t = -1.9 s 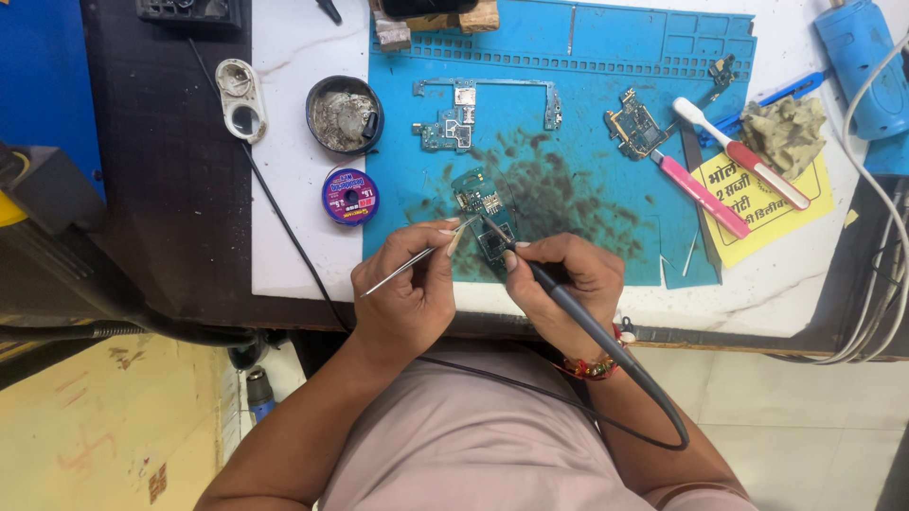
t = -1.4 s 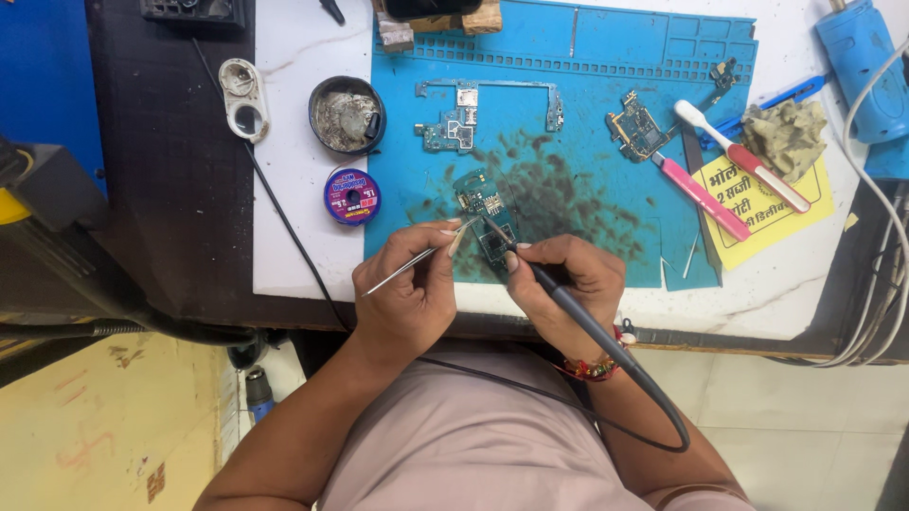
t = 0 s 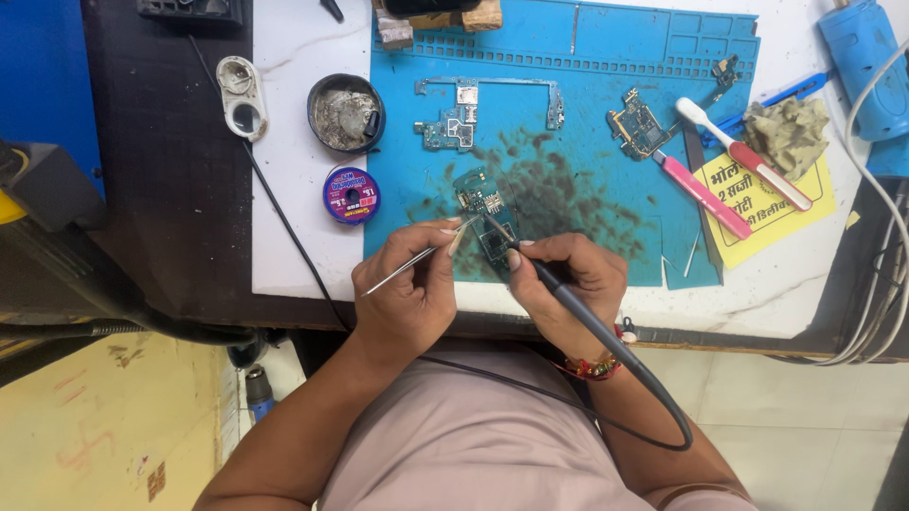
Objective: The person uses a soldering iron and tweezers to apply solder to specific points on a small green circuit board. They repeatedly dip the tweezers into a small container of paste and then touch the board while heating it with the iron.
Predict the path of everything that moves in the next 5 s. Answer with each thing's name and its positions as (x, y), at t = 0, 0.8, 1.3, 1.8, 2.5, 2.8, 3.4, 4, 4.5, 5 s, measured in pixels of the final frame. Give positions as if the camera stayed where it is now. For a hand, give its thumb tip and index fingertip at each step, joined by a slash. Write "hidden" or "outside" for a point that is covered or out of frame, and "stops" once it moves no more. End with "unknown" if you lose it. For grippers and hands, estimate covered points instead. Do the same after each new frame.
soldering iron: (570, 299) (583, 293) (527, 294) (546, 317) (529, 306) (525, 299) (530, 287) (522, 273) (597, 299) (574, 298)
metal tweezers: (416, 258) (416, 259) (400, 266) (404, 275) (403, 273) (402, 271) (397, 262) (402, 263) (416, 242) (423, 247)
small green circuit board: (489, 219) (489, 219) (475, 233) (482, 263) (483, 254) (478, 245) (479, 230) (487, 208) (482, 199) (482, 199)
left hand: (452, 241)/(441, 233) (452, 242)/(441, 234) (444, 255)/(425, 238) (444, 260)/(424, 249) (444, 256)/(421, 249) (440, 258)/(417, 246) (439, 249)/(413, 239) (440, 250)/(417, 238) (454, 235)/(444, 224) (460, 232)/(446, 225)
right hand: (514, 254)/(528, 251) (536, 245)/(545, 229) (494, 262)/(497, 225) (532, 272)/(538, 239) (518, 279)/(516, 247) (513, 279)/(513, 243) (485, 266)/(516, 224) (505, 231)/(507, 208) (555, 248)/(558, 227) (525, 253)/(539, 250)

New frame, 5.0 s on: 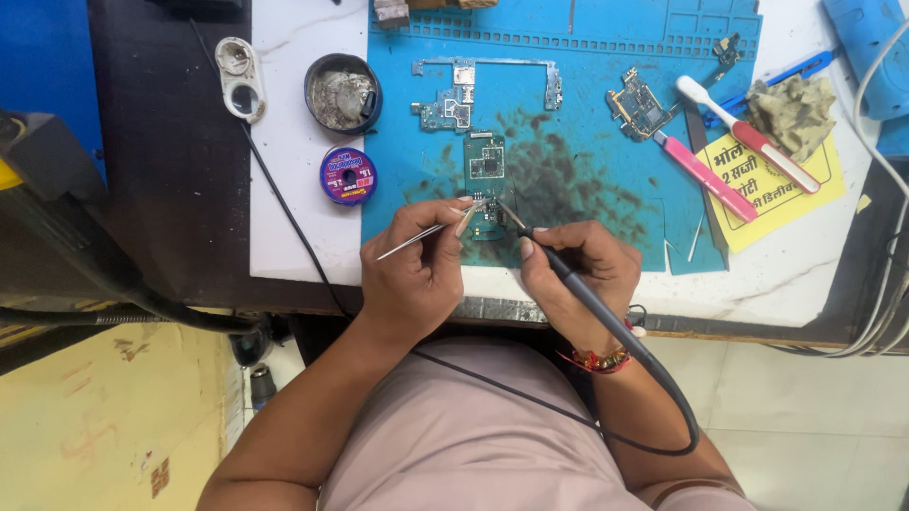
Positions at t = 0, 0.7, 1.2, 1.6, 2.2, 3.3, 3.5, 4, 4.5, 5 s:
metal tweezers: (425, 233) (423, 233) (423, 233) (422, 233) (424, 233) (423, 232) (424, 232) (383, 234) (254, 143) (271, 135)
left hand: (462, 219)/(448, 211) (462, 218)/(448, 211) (462, 218)/(448, 211) (462, 218)/(448, 211) (463, 217)/(449, 210) (460, 218)/(449, 211) (458, 219)/(449, 211) (434, 222)/(423, 203) (302, 115)/(289, 108) (320, 112)/(310, 105)

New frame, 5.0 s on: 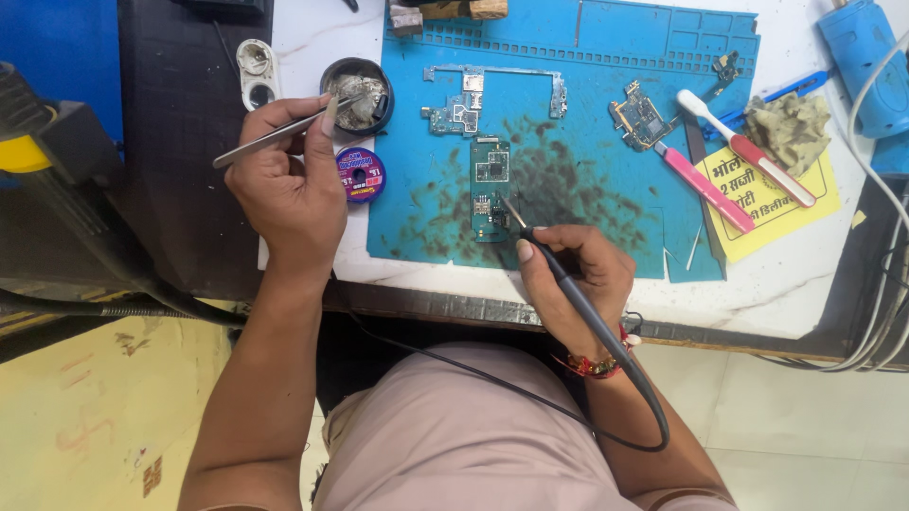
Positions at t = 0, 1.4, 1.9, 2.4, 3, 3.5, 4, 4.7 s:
metal tweezers: (281, 132) (438, 232) (446, 244) (444, 244) (439, 233) stops
left hand: (329, 112)/(320, 104) (468, 216)/(465, 212) (474, 221)/(473, 215) (473, 221)/(472, 215) (469, 218)/(467, 211) stops

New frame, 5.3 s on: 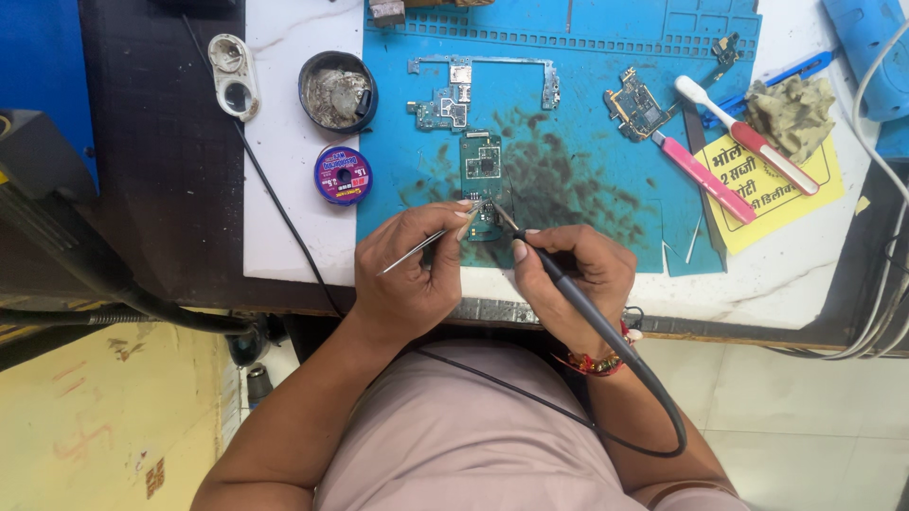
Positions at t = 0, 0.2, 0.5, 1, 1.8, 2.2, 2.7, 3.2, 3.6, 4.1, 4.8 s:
left hand: (462, 222)/(459, 216) (461, 222)/(458, 217) (460, 222)/(457, 216) (460, 224)/(458, 218) (457, 233)/(446, 229) (456, 232)/(444, 228) (456, 233)/(448, 222) (451, 227)/(442, 214) (455, 231)/(444, 221) (457, 224)/(451, 216) (457, 223)/(451, 217)

